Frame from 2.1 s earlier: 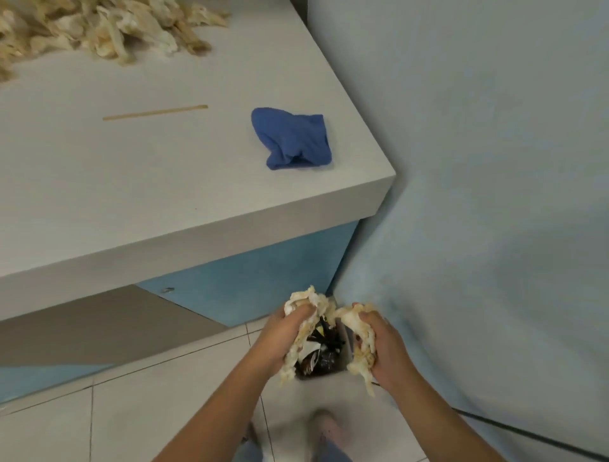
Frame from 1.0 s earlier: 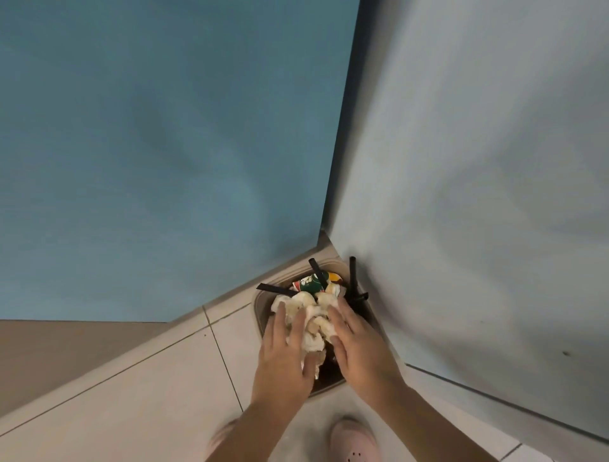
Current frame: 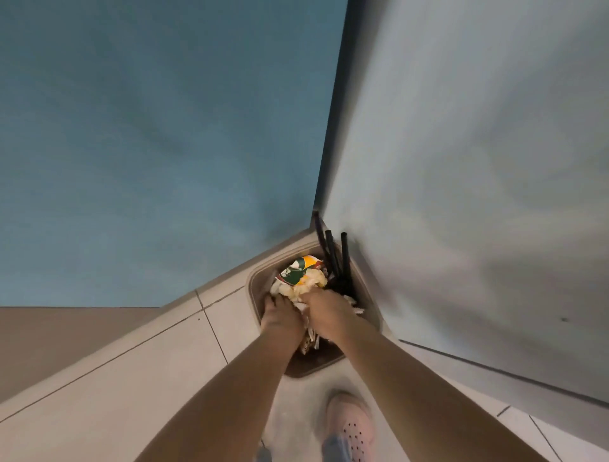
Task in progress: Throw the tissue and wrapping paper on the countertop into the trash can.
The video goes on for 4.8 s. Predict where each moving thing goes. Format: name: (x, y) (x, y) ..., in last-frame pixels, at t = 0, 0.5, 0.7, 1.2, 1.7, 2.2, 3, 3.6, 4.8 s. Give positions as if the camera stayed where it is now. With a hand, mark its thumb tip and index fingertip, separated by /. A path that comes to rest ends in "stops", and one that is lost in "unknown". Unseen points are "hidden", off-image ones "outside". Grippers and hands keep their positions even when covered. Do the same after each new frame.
crumpled white tissue wad: (287, 293) (285, 337) (285, 337) (285, 337) hidden hidden hidden hidden hidden
crumpled stained tissue wad: (312, 284) (315, 330) (315, 330) (315, 330) hidden hidden hidden hidden hidden
left hand: (294, 325)/(291, 295) (230, 330)/(237, 264) unknown
right hand: (308, 306)/(304, 301) (289, 281)/(281, 262) unknown

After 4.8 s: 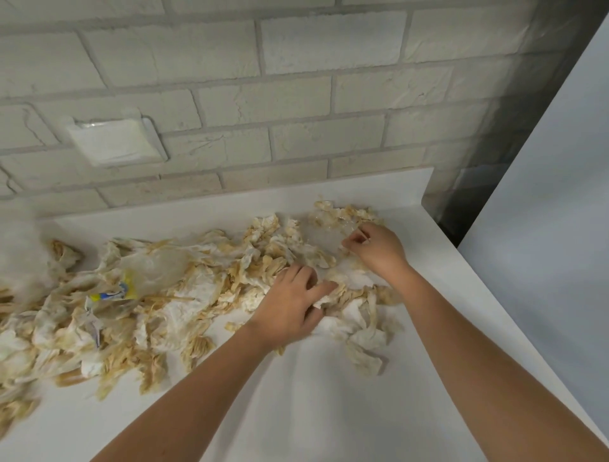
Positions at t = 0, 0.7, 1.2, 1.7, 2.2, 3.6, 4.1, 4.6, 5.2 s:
thin wooden stick: (363, 233) (404, 250) (396, 252) (377, 247) hidden outside outside hidden hidden
bunch of white stained tissues: (341, 303) (338, 274) (365, 319) (378, 344) (363, 357) outside outside outside outside
small stained tissue clump: (373, 265) (373, 265) (373, 265) (360, 258) (363, 272) outside outside outside outside
left hand: (321, 303)/(333, 282) (322, 269)/(315, 256) (351, 314)/(372, 291) (383, 359)/(373, 336) (372, 371)/(363, 345) outside outside outside outside
right hand: (344, 240)/(352, 244) (402, 255)/(390, 256) (387, 258)/(388, 264) (348, 267)/(369, 233) (370, 277)/(378, 264) outside outside outside outside

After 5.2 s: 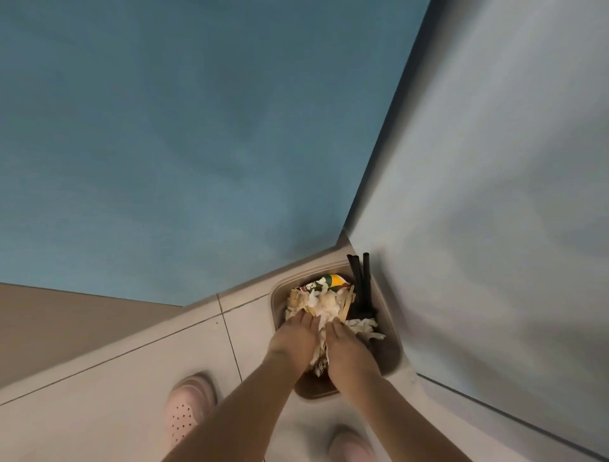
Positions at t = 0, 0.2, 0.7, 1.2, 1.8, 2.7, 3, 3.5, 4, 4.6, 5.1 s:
bunch of white stained tissues: (309, 305) (306, 300) outside hidden hidden hidden hidden hidden hidden hidden hidden
left hand: (307, 339)/(316, 308) (310, 328)/(313, 316) (247, 260)/(282, 232) unknown
right hand: (334, 346)/(328, 312) (333, 343)/(325, 316) (275, 235)/(250, 220) unknown

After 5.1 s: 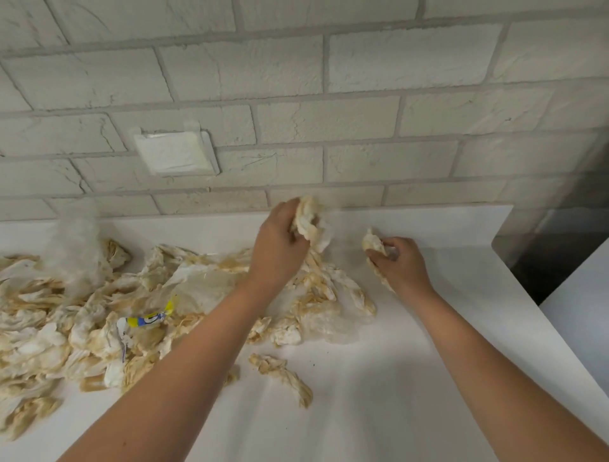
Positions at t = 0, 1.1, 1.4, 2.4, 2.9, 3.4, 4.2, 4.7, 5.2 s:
long white stained tissue bunch: (308, 224) (284, 248) (313, 391) outside outside hidden outside outside outside
brown-stained tissue bunch: (377, 252) (375, 303) (404, 370) outside hidden hidden outside outside outside
left hand: (314, 220)/(315, 209) (277, 190)/(286, 207) (307, 328)/(305, 341) outside outside unknown
right hand: (368, 252)/(376, 243) (371, 288)/(372, 287) (391, 350)/(393, 345) outside outside unknown

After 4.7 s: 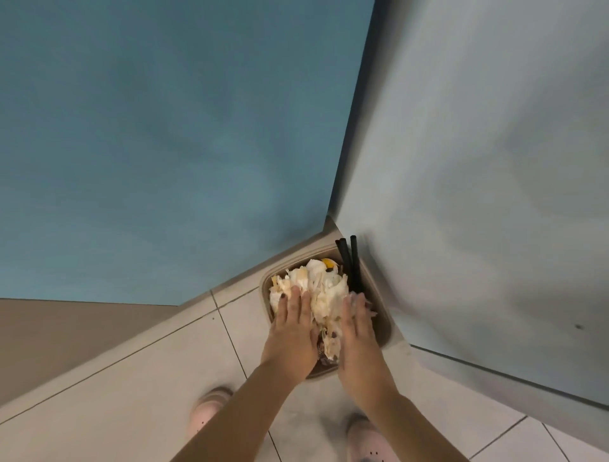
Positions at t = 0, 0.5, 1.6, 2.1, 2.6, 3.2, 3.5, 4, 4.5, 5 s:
long white stained tissue bunch: (297, 286) (301, 290) (268, 368) (268, 368) hidden hidden hidden hidden hidden hidden
brown-stained tissue bunch: (329, 295) (323, 290) (295, 410) (295, 410) hidden hidden hidden hidden hidden hidden
right hand: (341, 338)/(350, 291) (317, 311)/(317, 290) unknown

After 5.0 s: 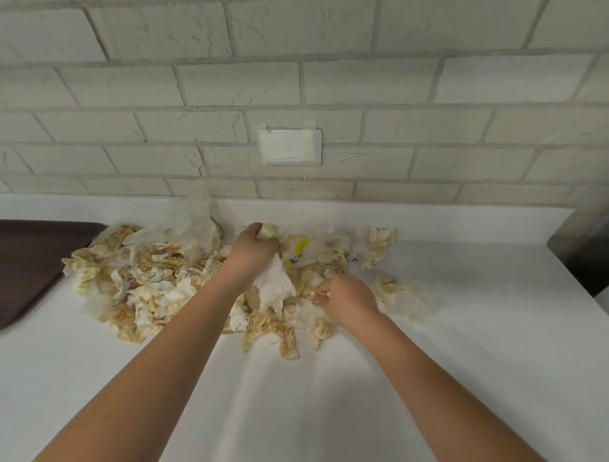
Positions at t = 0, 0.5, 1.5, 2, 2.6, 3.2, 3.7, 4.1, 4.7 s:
dangling crumpled tissue bunch: (272, 271) (347, 281) (321, 312) (334, 282) (377, 273) (456, 334) (454, 329) (468, 383) outside
wooden sticks with tissue: (322, 293) (418, 277) (367, 248) (343, 234) (448, 262) (536, 317) (541, 375) outside outside
left hand: (277, 240)/(274, 226) (365, 286)/(352, 260) (332, 335)/(329, 310) (330, 291)/(336, 273) (386, 250)/(377, 239) (464, 351)/(453, 317) (460, 324)/(449, 318) (472, 356)/(477, 343) outside
right hand: (312, 295)/(317, 294) (412, 287)/(413, 296) (308, 271)/(317, 266) (338, 252)/(346, 251) (435, 240)/(430, 252) (528, 290)/(516, 295) (538, 331)/(514, 324) (581, 452)/(536, 426) outside

